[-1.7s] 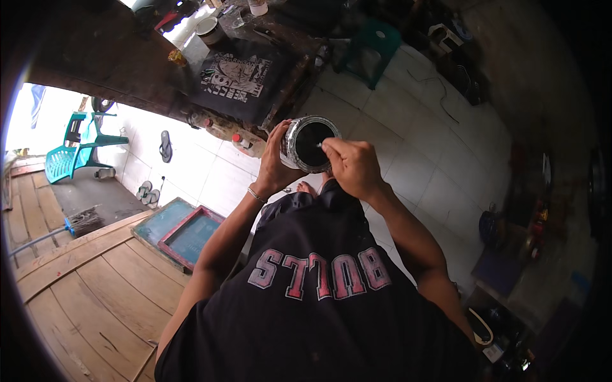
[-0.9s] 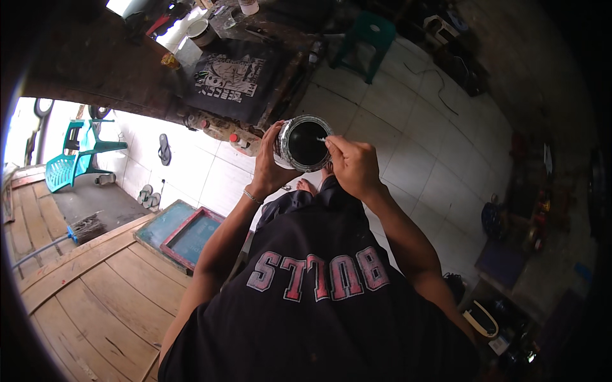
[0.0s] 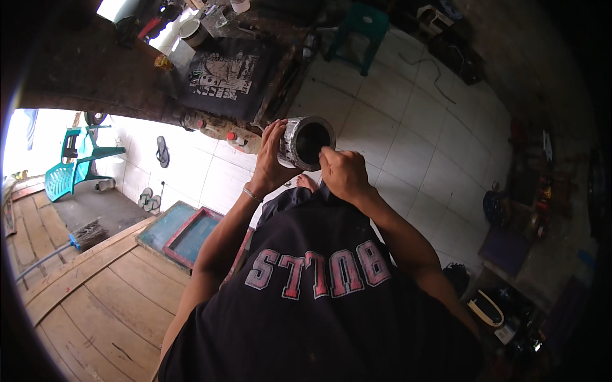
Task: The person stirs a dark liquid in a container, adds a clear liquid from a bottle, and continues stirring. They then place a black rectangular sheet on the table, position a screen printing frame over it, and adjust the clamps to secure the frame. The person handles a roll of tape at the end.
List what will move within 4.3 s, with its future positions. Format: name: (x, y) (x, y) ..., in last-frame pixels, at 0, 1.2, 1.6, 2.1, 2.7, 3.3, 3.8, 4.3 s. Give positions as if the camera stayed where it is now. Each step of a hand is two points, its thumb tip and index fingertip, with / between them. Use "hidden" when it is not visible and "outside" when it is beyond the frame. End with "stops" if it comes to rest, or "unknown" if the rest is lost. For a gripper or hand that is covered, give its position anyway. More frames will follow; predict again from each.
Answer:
metal spoon: hidden (351, 105) (337, 110) (320, 128) (324, 113) (321, 115) (335, 117) (320, 126)
right hand: (321, 153)/(324, 155) (413, 146)/(414, 127) (378, 127)/(376, 115) (327, 142)/(327, 135) (338, 133)/(333, 120) (341, 133)/(329, 119) (354, 126)/(343, 119) (333, 129)/(324, 125)

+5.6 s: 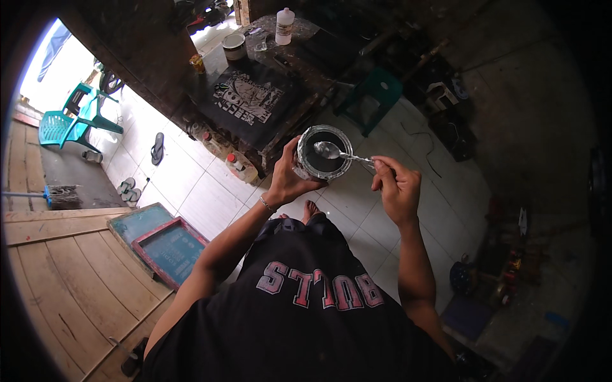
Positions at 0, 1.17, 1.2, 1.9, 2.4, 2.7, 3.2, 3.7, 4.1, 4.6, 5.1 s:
open can of dark ink: (323, 154) (332, 169) (332, 169) (331, 171) (323, 168) (326, 168) (327, 172) (325, 176) (320, 169) (318, 167) (309, 169)
metal spoon: (346, 157) (355, 163) (355, 163) (359, 166) (358, 166) (351, 165) (353, 167) (359, 166) (367, 165) (356, 167) (341, 167)
left hand: (325, 182)/(302, 136) (324, 191)/(313, 149) (325, 192)/(313, 150) (324, 193)/(313, 152) (322, 196)/(302, 148) (324, 194)/(304, 146) (324, 194)/(310, 151) (322, 201)/(305, 155) (319, 197)/(298, 149) (320, 195)/(297, 143) (317, 206)/(292, 147)
right hand: (376, 162)/(370, 160) (370, 157)/(361, 160) (371, 158)/(362, 161) (382, 161)/(373, 163) (385, 162)/(376, 163) (371, 161)/(363, 163) (375, 162)/(364, 164) (399, 164)/(388, 167) (408, 166)/(397, 166) (370, 176)/(370, 164) (353, 189)/(353, 175)

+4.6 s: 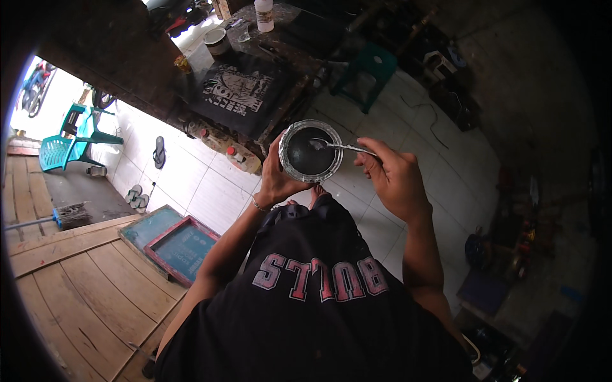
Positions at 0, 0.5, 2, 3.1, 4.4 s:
metal spoon: (344, 147) (333, 147) (318, 155) (329, 153) hidden
right hand: (361, 154)/(360, 142) (341, 171)/(338, 156) (331, 164)/(323, 153) (332, 162)/(332, 154) (320, 175)/(318, 171)

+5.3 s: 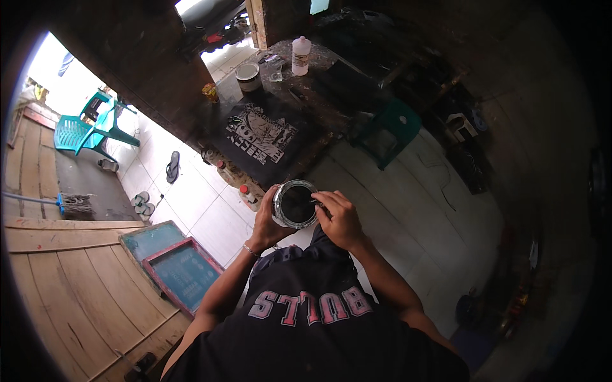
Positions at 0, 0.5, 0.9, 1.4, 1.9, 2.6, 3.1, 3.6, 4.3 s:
open can of dark ink: (295, 204) (275, 156) (269, 131) (276, 117) (286, 105) (280, 108) (257, 130) (261, 121) (276, 115)
metal spoon: (314, 201) (298, 130) (288, 87) (279, 49) (279, 49) (279, 49) hidden hidden hidden
white plastic bottle: (300, 56) (300, 56) (297, 60) (316, 61) (341, 93) (327, 99) (306, 74) (302, 69) (299, 60)
left hand: (301, 223)/(276, 185) (288, 170)/(250, 144) (285, 143)/(248, 123) (288, 129)/(255, 114) (298, 118)/(264, 100) (296, 118)/(258, 107) (282, 130)/(248, 135) (283, 126)/(237, 127) (295, 126)/(254, 113)
right hand: (317, 207)/(314, 195) (303, 89)/(319, 66) (289, 68)/(302, 53) (319, 67)/(307, 58) (334, 99)/(329, 103) (330, 104)/(314, 99) (302, 80)/(310, 65) (300, 76)/(311, 67) (289, 91)/(282, 88)

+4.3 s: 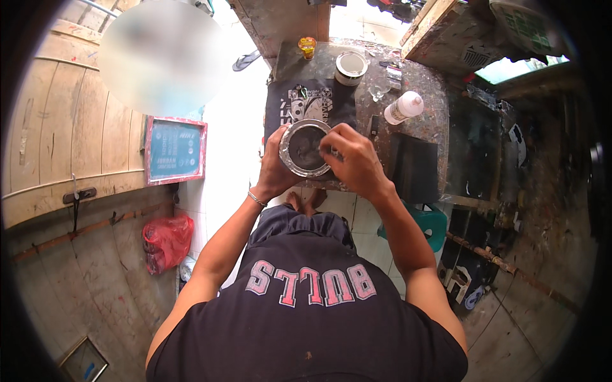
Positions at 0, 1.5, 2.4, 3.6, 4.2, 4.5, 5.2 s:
open can of dark ink: (307, 148) (328, 157) (330, 156) (311, 159) (303, 153) (308, 155) (332, 157)
metal spoon: hidden (337, 160) hidden hidden (313, 149) (321, 157) (337, 172)
left hand: (314, 171)/(288, 128) (328, 182)/(311, 133) (327, 175)/(313, 130) (311, 182)/(300, 133) (298, 176)/(300, 126) (299, 176)/(303, 128) (325, 177)/(325, 134)
right hand: (325, 153)/(323, 143) (344, 176)/(340, 168) (345, 183)/(338, 172) (322, 167)/(320, 161) (305, 164)/(305, 160) (312, 167)/(312, 163) (341, 179)/(351, 168)

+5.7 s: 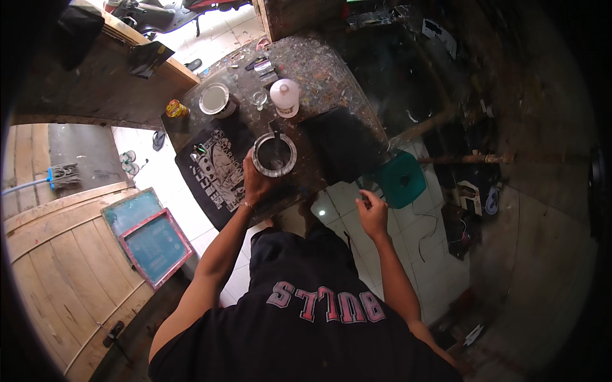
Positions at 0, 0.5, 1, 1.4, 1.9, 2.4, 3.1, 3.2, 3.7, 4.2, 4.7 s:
open can of dark ink: (274, 155) (314, 62) (300, 80) (314, 72) (314, 72) (314, 72) hidden hidden hidden hidden hidden
black rectangular sheet: (342, 143) (342, 143) (342, 143) (343, 145) (346, 134) (316, 155) (275, 350) (285, 353) (302, 379) outside outside
left hand: (285, 172)/(257, 146) (335, 74)/(303, 64) (315, 100)/(303, 104) (305, 165)/(296, 157) (245, 265)/(243, 267) (251, 294)/(255, 291) (273, 371)/(260, 360) (288, 370)/(279, 364) outside outside outside
right hand: (357, 199)/(360, 191) (380, 206)/(381, 202) (388, 216)/(388, 215) (362, 150)/(376, 142) (366, 142)/(376, 138) (316, 144)/(322, 140) (265, 340)/(266, 336) (274, 350)/(274, 345) (288, 379)/(286, 377) outside outside

